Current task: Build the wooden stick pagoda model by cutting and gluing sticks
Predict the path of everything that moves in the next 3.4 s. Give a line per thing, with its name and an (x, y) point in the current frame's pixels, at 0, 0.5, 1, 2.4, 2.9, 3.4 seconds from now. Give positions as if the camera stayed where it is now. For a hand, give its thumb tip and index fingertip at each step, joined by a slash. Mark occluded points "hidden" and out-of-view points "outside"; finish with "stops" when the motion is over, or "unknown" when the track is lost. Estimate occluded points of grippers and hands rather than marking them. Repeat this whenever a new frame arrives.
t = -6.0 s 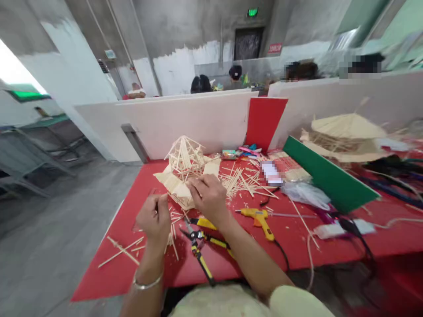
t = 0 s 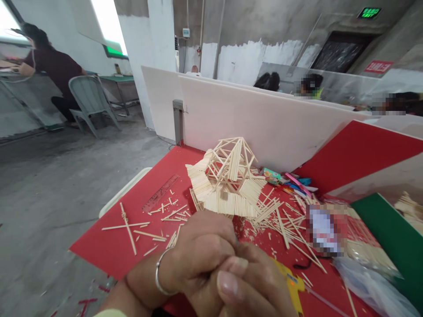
left hand: (240, 263)/(231, 281) (235, 253)/(230, 272) (232, 251)/(226, 272) (230, 246)/(226, 271) (230, 248)/(226, 274) (229, 244)/(226, 270)
right hand: (227, 267)/(212, 286) (227, 259)/(216, 270) (225, 254)/(210, 265) unknown

